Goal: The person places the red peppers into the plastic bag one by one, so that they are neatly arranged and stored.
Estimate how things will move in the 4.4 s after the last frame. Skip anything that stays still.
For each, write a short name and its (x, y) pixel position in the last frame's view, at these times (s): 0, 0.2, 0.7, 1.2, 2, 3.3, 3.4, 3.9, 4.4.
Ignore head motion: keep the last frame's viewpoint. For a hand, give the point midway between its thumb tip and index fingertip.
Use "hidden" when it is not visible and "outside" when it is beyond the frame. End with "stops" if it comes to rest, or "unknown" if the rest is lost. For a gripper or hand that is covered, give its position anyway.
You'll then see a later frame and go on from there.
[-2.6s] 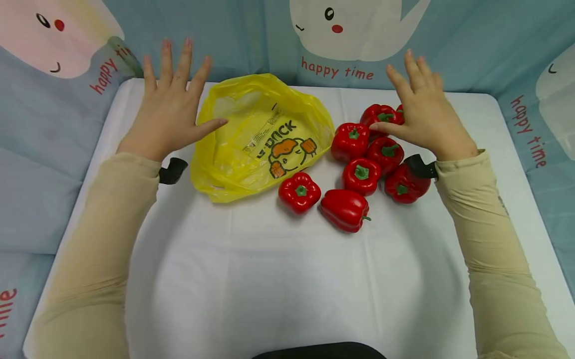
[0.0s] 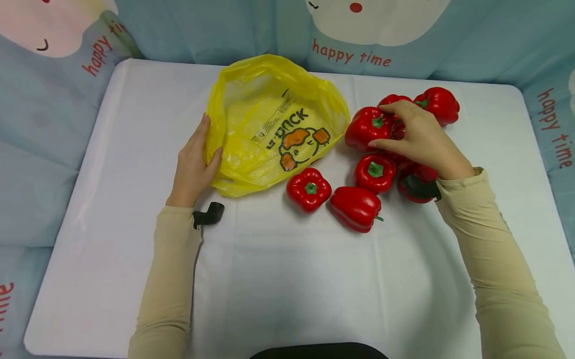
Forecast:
red bell pepper: (368, 129) (366, 131) (367, 118) (337, 108) (266, 102) (248, 110) (247, 111) (247, 108) (246, 105)
right hand: (372, 125) (372, 128) (377, 114) (344, 106) (266, 95) (242, 104) (242, 106) (246, 102) (243, 99)

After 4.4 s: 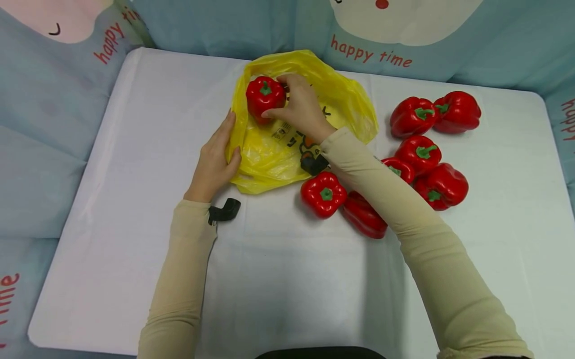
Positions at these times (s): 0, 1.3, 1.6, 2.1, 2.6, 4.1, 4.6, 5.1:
red bell pepper: (444, 186) (444, 186) (444, 186) (444, 186) (444, 186) (454, 177) stops
right hand: (263, 93) (297, 91) (343, 114) (416, 161) (472, 163) (465, 170) (450, 173) (448, 177)

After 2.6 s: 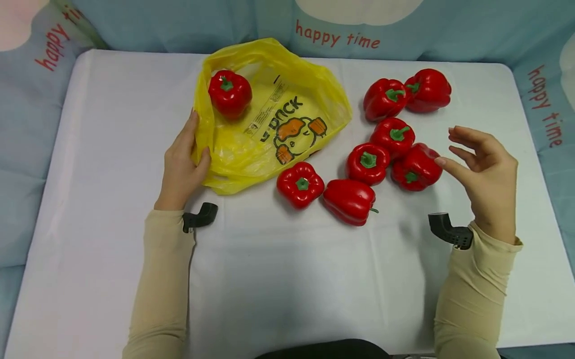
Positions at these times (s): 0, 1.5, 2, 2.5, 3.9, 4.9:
red bell pepper: (417, 167) (421, 163) (421, 164) (423, 168) (425, 133) (264, 121)
right hand: (443, 144) (438, 152) (425, 156) (422, 160) (432, 124) (254, 111)

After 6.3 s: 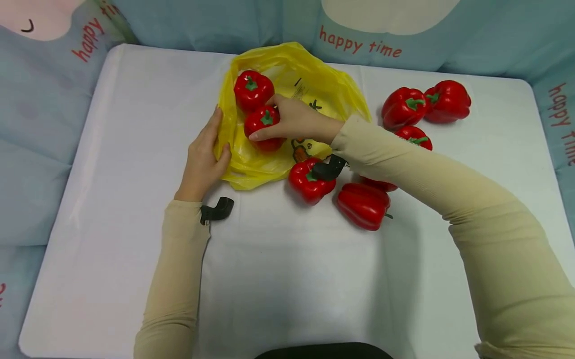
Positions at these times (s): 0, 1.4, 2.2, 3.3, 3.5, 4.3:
red bell pepper: (265, 127) (254, 139) (251, 128) stops
left hand: (217, 124) (219, 125) (222, 128) (227, 131) (228, 130) unknown
right hand: (251, 119) (253, 133) (253, 124) (258, 132) (259, 132) (327, 118)

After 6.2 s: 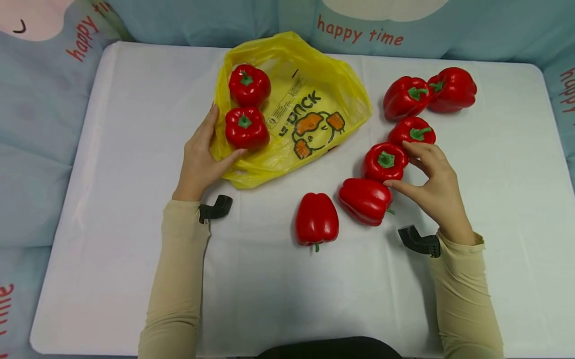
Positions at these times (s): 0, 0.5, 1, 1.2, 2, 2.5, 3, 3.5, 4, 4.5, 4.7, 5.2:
red bell pepper: (385, 163) (385, 163) (384, 162) (385, 162) (388, 160) (392, 154) (390, 139) (369, 103) (322, 76) (298, 66) (293, 66) (291, 69)
right hand: (391, 164) (388, 162) (387, 162) (388, 162) (392, 159) (398, 151) (397, 135) (376, 96) (327, 67) (301, 57) (294, 55) (289, 59)

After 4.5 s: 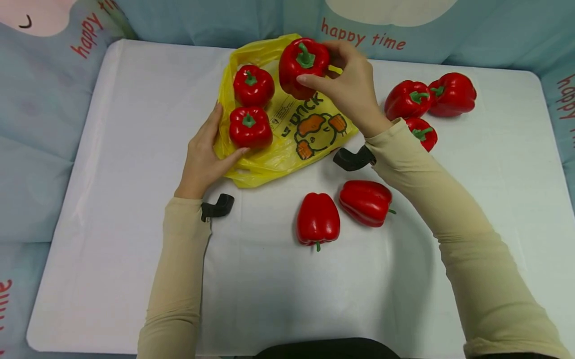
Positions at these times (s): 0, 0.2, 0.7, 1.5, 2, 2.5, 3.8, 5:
red bell pepper: (304, 68) (299, 67) (296, 70) (291, 80) (291, 79) (284, 75) (276, 74) (276, 74)
right hand: (306, 59) (299, 57) (294, 61) (289, 73) (290, 80) (285, 77) (284, 74) (301, 156)

